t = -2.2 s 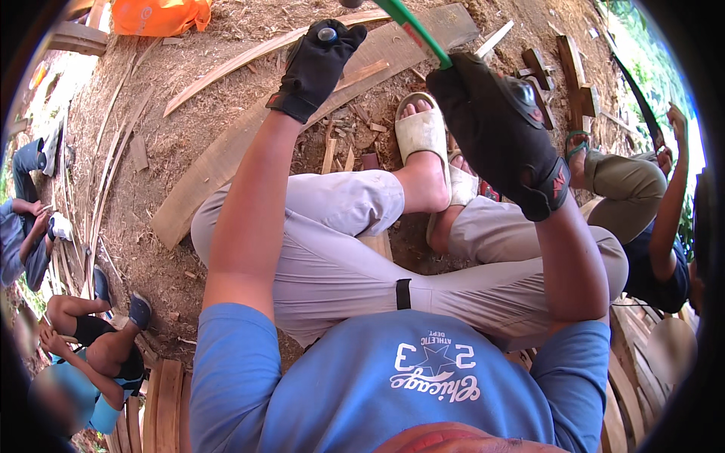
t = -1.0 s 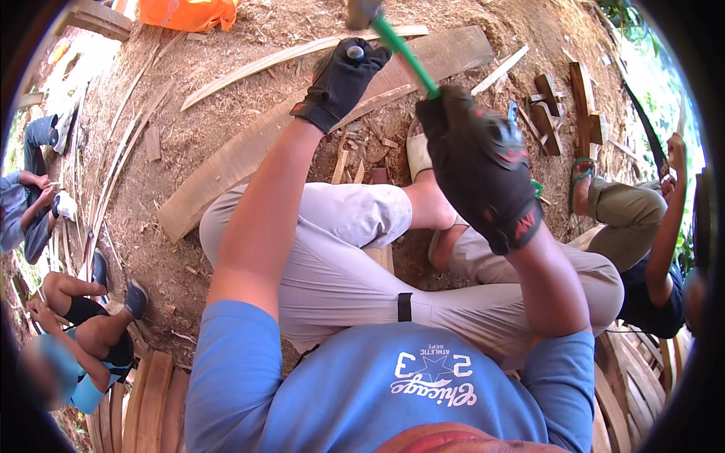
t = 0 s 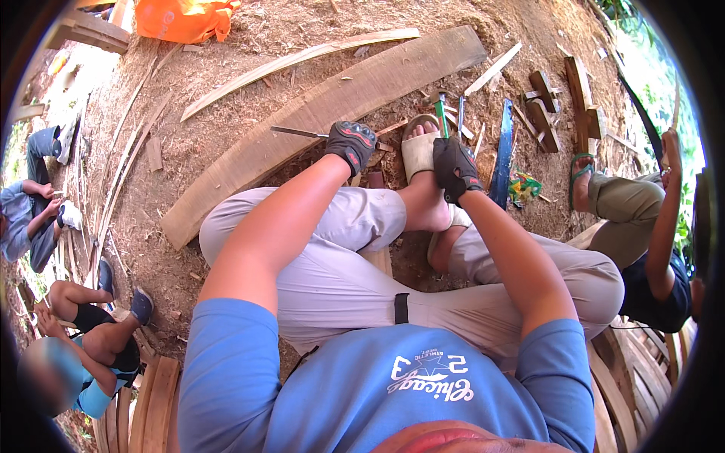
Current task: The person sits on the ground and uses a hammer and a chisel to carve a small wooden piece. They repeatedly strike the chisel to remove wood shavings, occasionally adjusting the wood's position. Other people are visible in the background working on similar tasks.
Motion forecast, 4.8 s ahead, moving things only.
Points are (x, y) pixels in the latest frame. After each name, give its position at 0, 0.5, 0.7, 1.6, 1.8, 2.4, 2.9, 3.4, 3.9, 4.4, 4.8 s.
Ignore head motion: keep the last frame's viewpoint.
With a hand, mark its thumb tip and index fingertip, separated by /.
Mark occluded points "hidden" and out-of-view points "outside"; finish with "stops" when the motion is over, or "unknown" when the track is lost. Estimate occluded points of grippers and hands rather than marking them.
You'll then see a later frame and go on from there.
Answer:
blue-handled chisel: (324, 136) (277, 119) (277, 114) (281, 78) (299, 70) (315, 74) (285, 84) (309, 79) (277, 51) (287, 74) (313, 79)
small narrow wooden strip: (382, 131) (339, 108) (339, 110) (292, 123) stops
left hand: (366, 141)/(362, 140) (329, 121)/(319, 112) (330, 118)/(317, 103) (268, 28)/(282, 46) (292, 26)/(304, 43) (318, 37)/(316, 32) (309, 31)/(296, 40) (312, 33)/(313, 37) (293, 37)/(290, 41) (305, 35)/(304, 65) (338, 47)/(329, 79)

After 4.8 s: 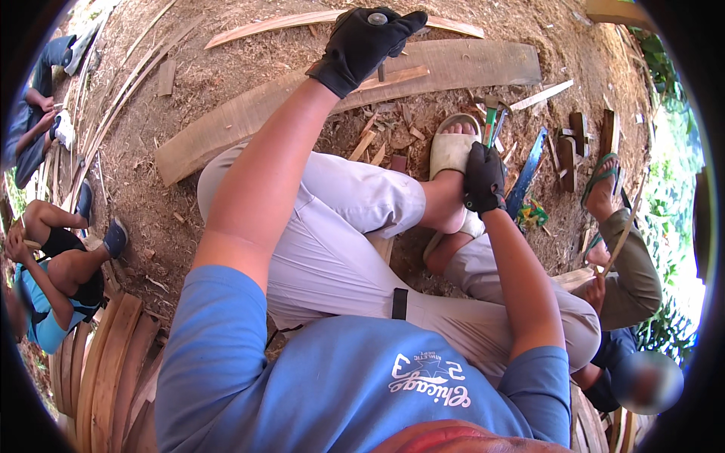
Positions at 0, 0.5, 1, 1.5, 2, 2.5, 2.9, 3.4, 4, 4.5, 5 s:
green-handled claw hammer: (488, 131) (489, 132) (487, 132) (487, 133) (486, 134) (481, 124) (508, 96) (475, 104) (467, 108) (470, 87) (465, 93)
blue-handled chisel: (379, 42) (388, 28) (390, 30) (390, 37) (387, 42) (385, 55) (387, 51) (389, 52) (388, 49) (385, 50) (381, 52)
left hand: (419, 19)/(397, 48) (427, 32)/(402, 52) (432, 36)/(405, 53) (432, 39)/(410, 59) (425, 40)/(403, 65) (421, 37)/(402, 62) (425, 50)/(408, 65) (425, 52)/(409, 60) (428, 57)/(413, 60) (423, 53)/(408, 62) (418, 57)/(397, 67)
right hand: (477, 144)/(475, 155) (478, 144)/(477, 154) (477, 145)/(476, 155) (478, 145)/(475, 153) (475, 144)/(473, 154) (470, 137)/(471, 149) (499, 137)/(504, 115) (479, 155)/(490, 153) (475, 165)/(487, 153) (466, 154)/(488, 146) (462, 160)/(486, 147)

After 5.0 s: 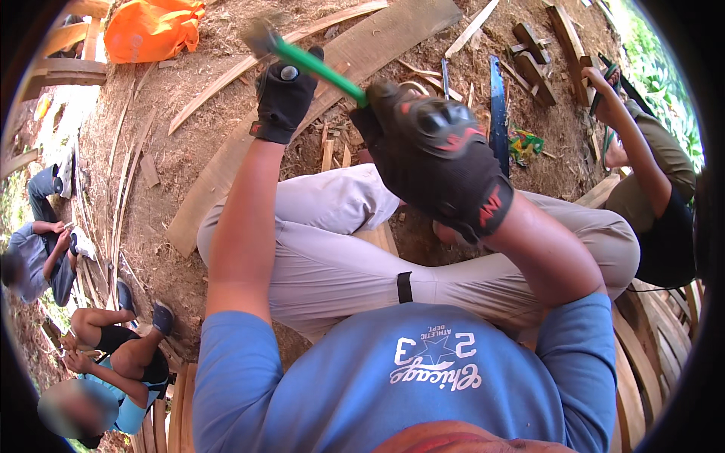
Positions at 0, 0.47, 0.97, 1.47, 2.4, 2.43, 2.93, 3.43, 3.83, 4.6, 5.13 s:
green-handled claw hammer: (330, 76) (362, 47) (361, 79) (365, 63) (388, 76) (388, 76) (400, 80) stops
blue-handled chisel: (289, 75) (290, 80) (258, 70) (234, 60) (276, 57) (274, 57) (273, 65) (286, 67) (277, 69) (248, 95) (246, 98)
left hand: (320, 61)/(310, 78) (311, 52)/(306, 80) (247, 31)/(253, 58) (200, 30)/(220, 46) (285, 26)/(280, 31) (282, 27)/(279, 32) (273, 60)/(276, 53) (288, 59)/(295, 63) (282, 64)/(286, 63) (264, 90)/(261, 83) (258, 93)/(255, 82)
right hand: (363, 131)/(379, 107) (385, 92)/(395, 86) (384, 109)/(388, 111) (382, 90)/(391, 94) (399, 97)/(410, 102) (399, 97)/(410, 102) (406, 102)/(416, 105) stops

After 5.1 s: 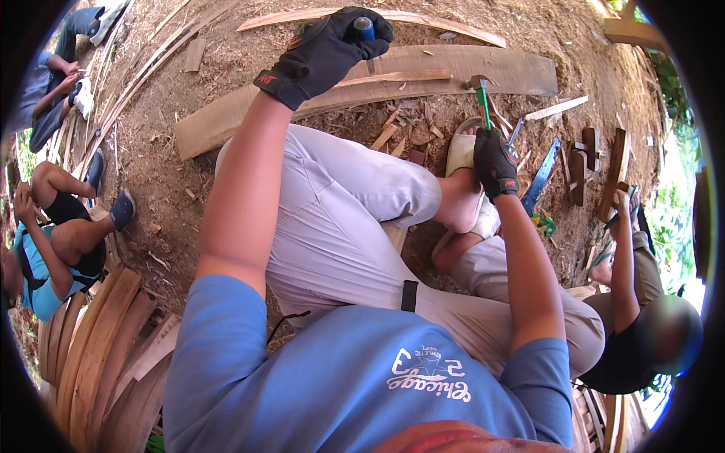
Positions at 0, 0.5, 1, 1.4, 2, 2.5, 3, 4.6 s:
green-handled claw hammer: (485, 111) (487, 112) (485, 111) (486, 112) (453, 55) (444, 75) (455, 72) (494, 45)
blue-handled chisel: (367, 40) (373, 42) (374, 44) (374, 45) (380, 43) (391, 52) (376, 44) (391, 50)
left hand: (383, 44)/(385, 33) (388, 48)/(389, 40) (389, 53)/(394, 45) (391, 55)/(393, 46) (389, 49)/(392, 45) (393, 60)/(395, 54) (387, 56)/(392, 48) (401, 59)/(407, 53)
right hand: (481, 131)/(485, 140) (480, 131)/(485, 138) (480, 131)/(485, 140) (480, 131)/(485, 139) (465, 110)/(473, 101) (458, 127)/(468, 114) (459, 112)/(468, 122) (497, 96)/(500, 83)

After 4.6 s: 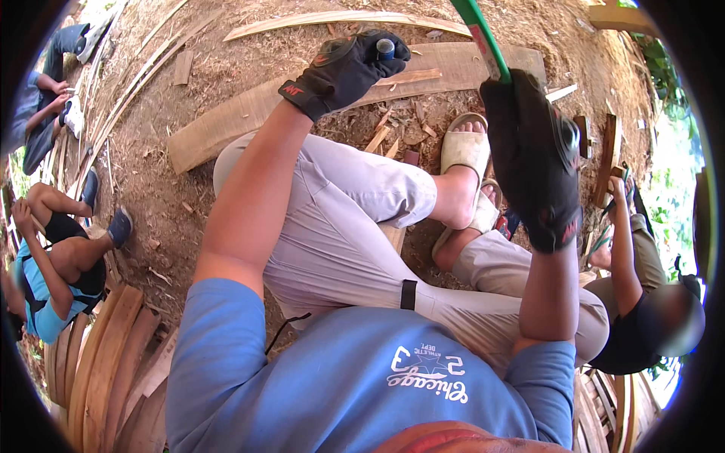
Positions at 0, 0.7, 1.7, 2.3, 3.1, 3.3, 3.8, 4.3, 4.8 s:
green-handled claw hammer: (488, 45) (466, 67) (448, 97) (450, 98) (471, 62) (456, 59) (455, 77) (462, 109) (470, 110)
blue-handled chisel: (385, 52) (393, 54) (373, 42) (387, 43) (398, 47) (393, 43) (400, 54) (387, 45) (316, 89)
left hand: (395, 61)/(401, 54) (403, 63)/(405, 60) (387, 44)/(386, 39) (403, 47)/(407, 46) (415, 58)/(416, 54) (407, 57)/(404, 46) (401, 60)/(407, 54) (393, 45)/(397, 39) (364, 98)/(360, 81)
right hand: (493, 95)/(495, 82) (473, 125)/(484, 114) (455, 121)/(459, 128) (456, 128)/(459, 131) (472, 97)/(479, 107) (468, 112)/(479, 111) (465, 122)/(476, 126) (467, 132)/(471, 138) (474, 133)/(476, 138)

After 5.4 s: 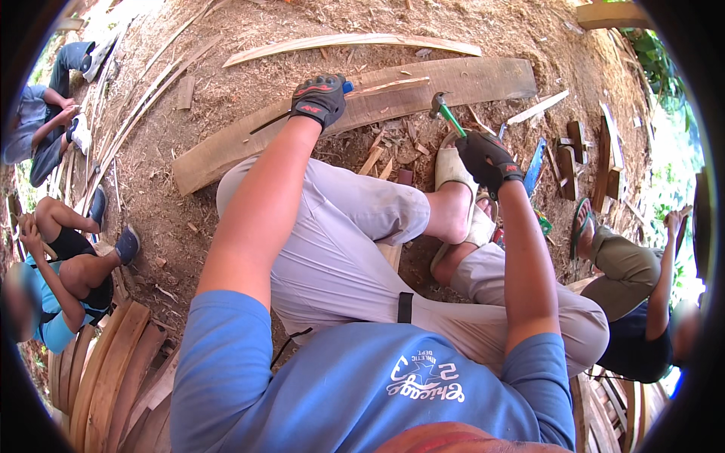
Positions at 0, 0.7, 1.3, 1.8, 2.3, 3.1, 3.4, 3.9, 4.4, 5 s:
blue-handled chisel: (300, 106) (298, 108) (370, 45) (379, 56) (383, 58) (386, 60) stops
left hand: (340, 95)/(337, 88) (342, 109)/(337, 94) (387, 44)/(383, 39) (395, 61)/(393, 54) (398, 67)/(397, 59) (403, 71)/(403, 65) stops

